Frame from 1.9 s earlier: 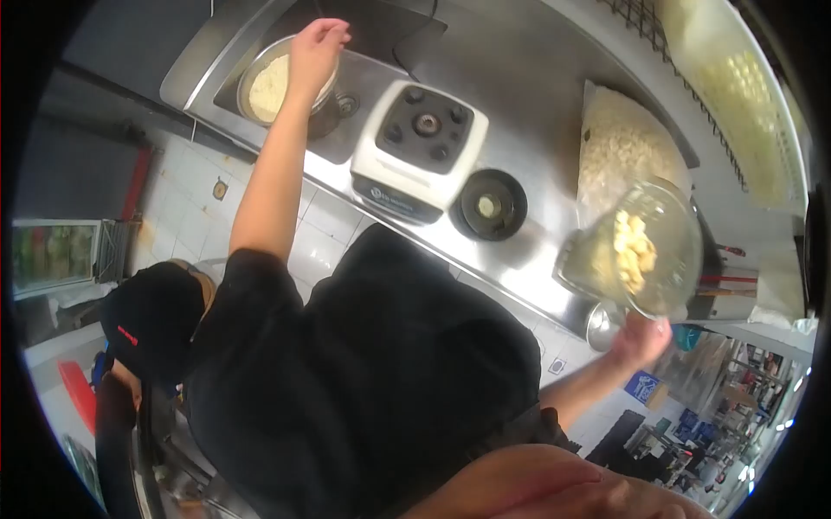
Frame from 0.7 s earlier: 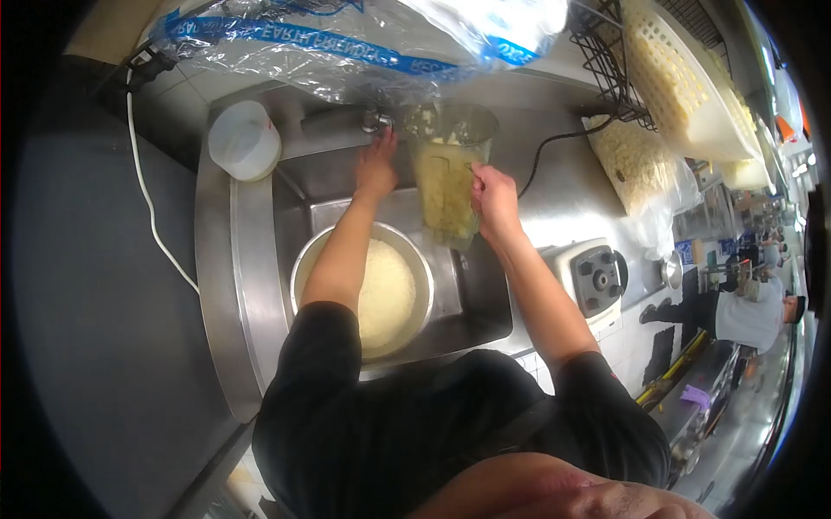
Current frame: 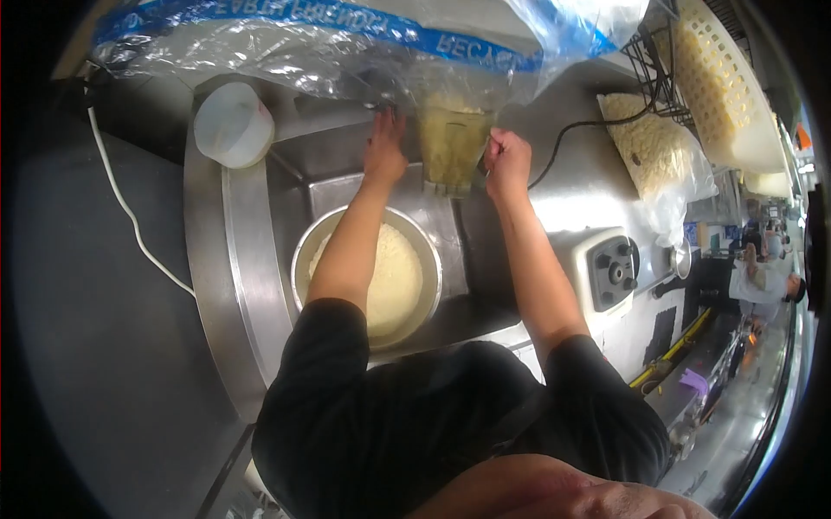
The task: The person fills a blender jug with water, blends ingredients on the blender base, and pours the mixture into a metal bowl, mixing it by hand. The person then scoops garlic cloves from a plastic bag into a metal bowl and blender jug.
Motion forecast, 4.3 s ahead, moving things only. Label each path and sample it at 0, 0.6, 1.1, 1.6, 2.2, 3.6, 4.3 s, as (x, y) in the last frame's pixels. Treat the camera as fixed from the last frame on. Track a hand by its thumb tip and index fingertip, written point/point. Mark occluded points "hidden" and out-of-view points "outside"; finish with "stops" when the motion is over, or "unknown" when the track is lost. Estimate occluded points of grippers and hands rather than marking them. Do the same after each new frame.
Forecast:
clear blender jug: (453, 138) (460, 134) (465, 135) (464, 138) (462, 137) (451, 143) (507, 212)
left hand: (399, 154)/(403, 115) (398, 147)/(403, 117) (399, 134)/(388, 109) (403, 130)/(387, 107) (403, 130)/(388, 107) (389, 111)/(389, 106) (465, 259)/(447, 146)
right hand: (495, 131)/(499, 153) (501, 132)/(503, 153) (505, 137)/(505, 158) (506, 142)/(509, 164) (507, 148)/(511, 168) (499, 140)/(502, 155) (551, 223)/(550, 238)

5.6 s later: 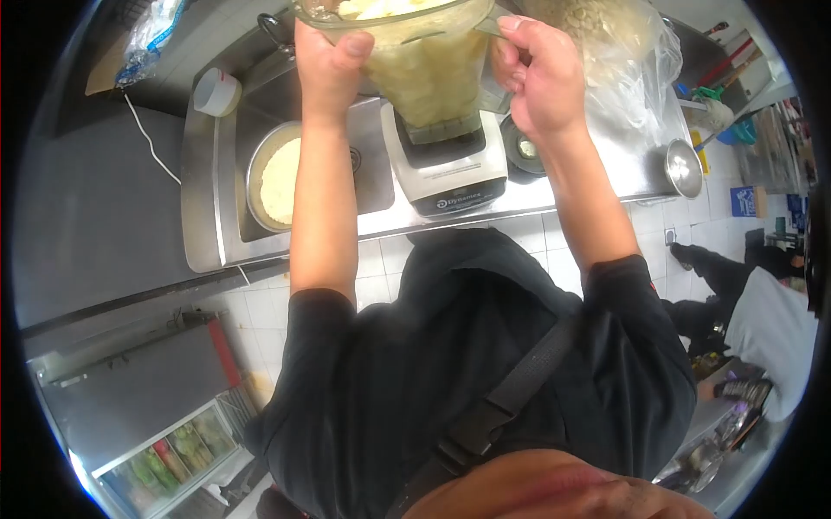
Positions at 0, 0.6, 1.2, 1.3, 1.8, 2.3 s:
clear blender jug: (422, 65) (443, 45) (415, 65) stops
round black blender lid: (523, 147) (523, 147) outside outside outside (379, 3)
left hand: (362, 30)/outside (378, 89)/(335, 4) (205, 66)/(225, 8) (214, 17)/outside outside outside
right hand: (514, 21)/(520, 62) (542, 65)/(538, 67) (616, 40)/outside outside outside outside

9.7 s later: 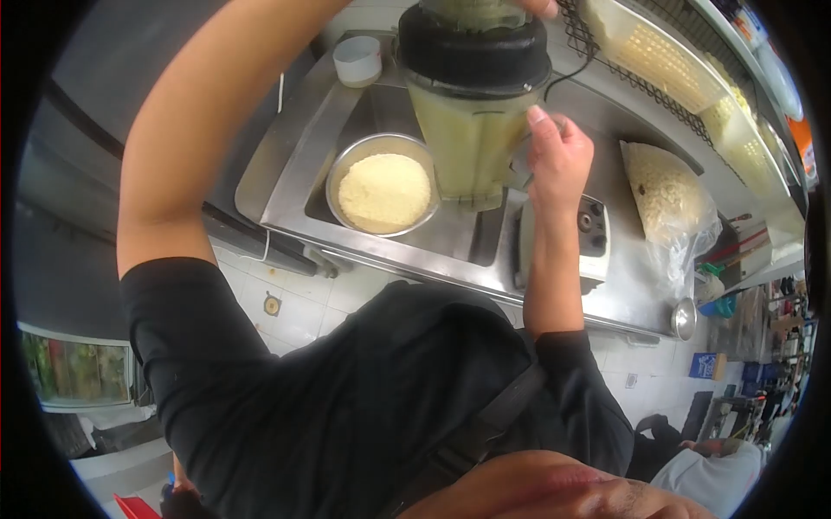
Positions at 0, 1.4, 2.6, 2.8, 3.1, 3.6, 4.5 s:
clear blender jug: hidden (453, 151) (442, 174) (438, 168) (434, 150) (429, 148) (611, 159)
round black blender lid: hidden (309, 94) (290, 213) (289, 219) (287, 225) (282, 233) (316, 220)

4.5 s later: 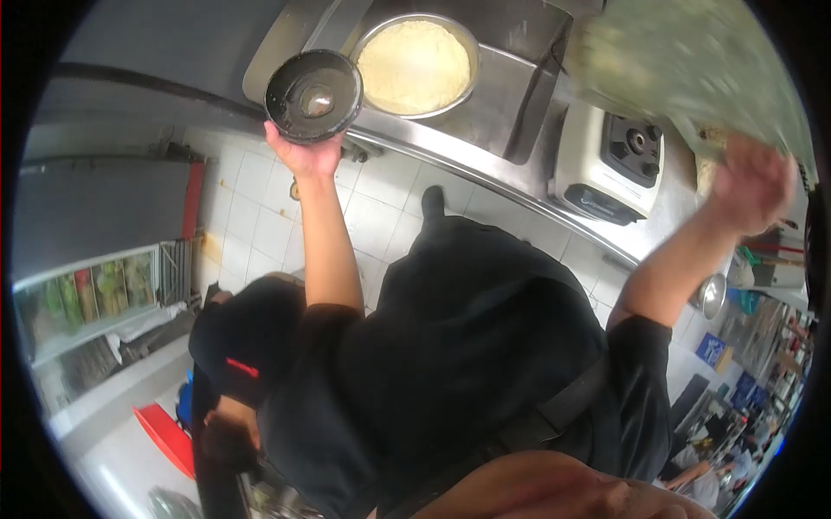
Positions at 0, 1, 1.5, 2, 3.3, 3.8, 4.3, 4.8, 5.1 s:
clear blender jug: (682, 71) (709, 210) (702, 202) (702, 202) (706, 203) (714, 231) (755, 263) (530, 38) outside
round black blender lid: (314, 96) (662, 81) (633, 105) stops
left hand: (267, 125)/(297, 84) (673, 70)/(665, 68) (606, 62)/(601, 58) (389, 79)/(393, 73) (397, 82)/(398, 73) (394, 59)/(398, 46) (393, 56)/(402, 53) (399, 43)/(409, 38) (401, 52)/(409, 49)
right hand: (785, 164)/(769, 160) (707, 243)/(699, 245) (619, 277)/(616, 278) (538, 259)/(532, 261) (709, 249)/(721, 261) (721, 296)/(724, 294) (748, 456)/(754, 434) (679, 175)/(693, 160) (555, 71)/(566, 69)

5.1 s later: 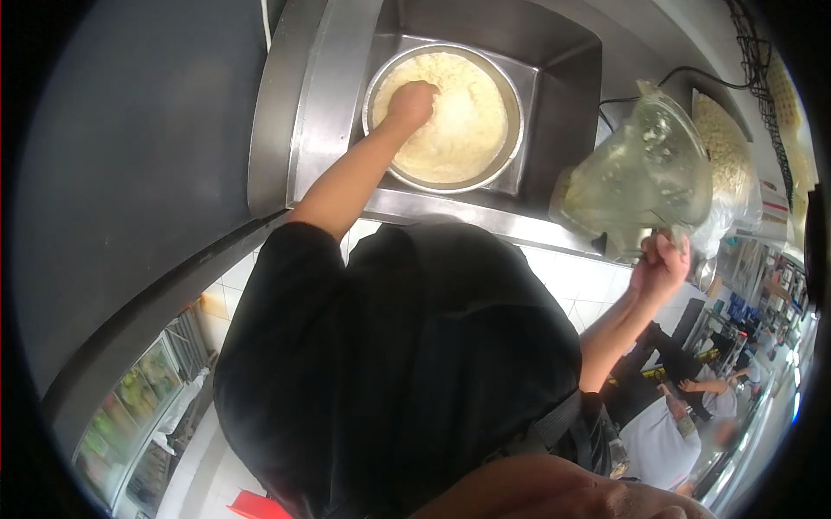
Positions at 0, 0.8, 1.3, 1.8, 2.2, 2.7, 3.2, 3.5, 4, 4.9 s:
clear blender jug: (636, 179) (593, 147) (596, 147) (588, 144) (596, 143) (595, 147) (572, 143) (576, 149) (584, 148) (567, 148)
left hand: (427, 101)/(435, 94) (540, 73)/(545, 64) (432, 79)/(443, 69) (583, 126)/(599, 116) (480, 81)/(474, 59) (475, 63)/(470, 55) (526, 78)/(527, 67) (442, 161)/(453, 126) (434, 138)/(439, 119) (556, 85)/(563, 71)
right hand: (664, 240)/(671, 234) (609, 198)/(617, 198) (607, 199)/(615, 201) (600, 188)/(608, 189) (603, 195)/(611, 196) (605, 193)/(609, 193) (584, 180)/(592, 174) (590, 188)/(596, 184) (592, 186)/(598, 185) (586, 180)/(588, 182)

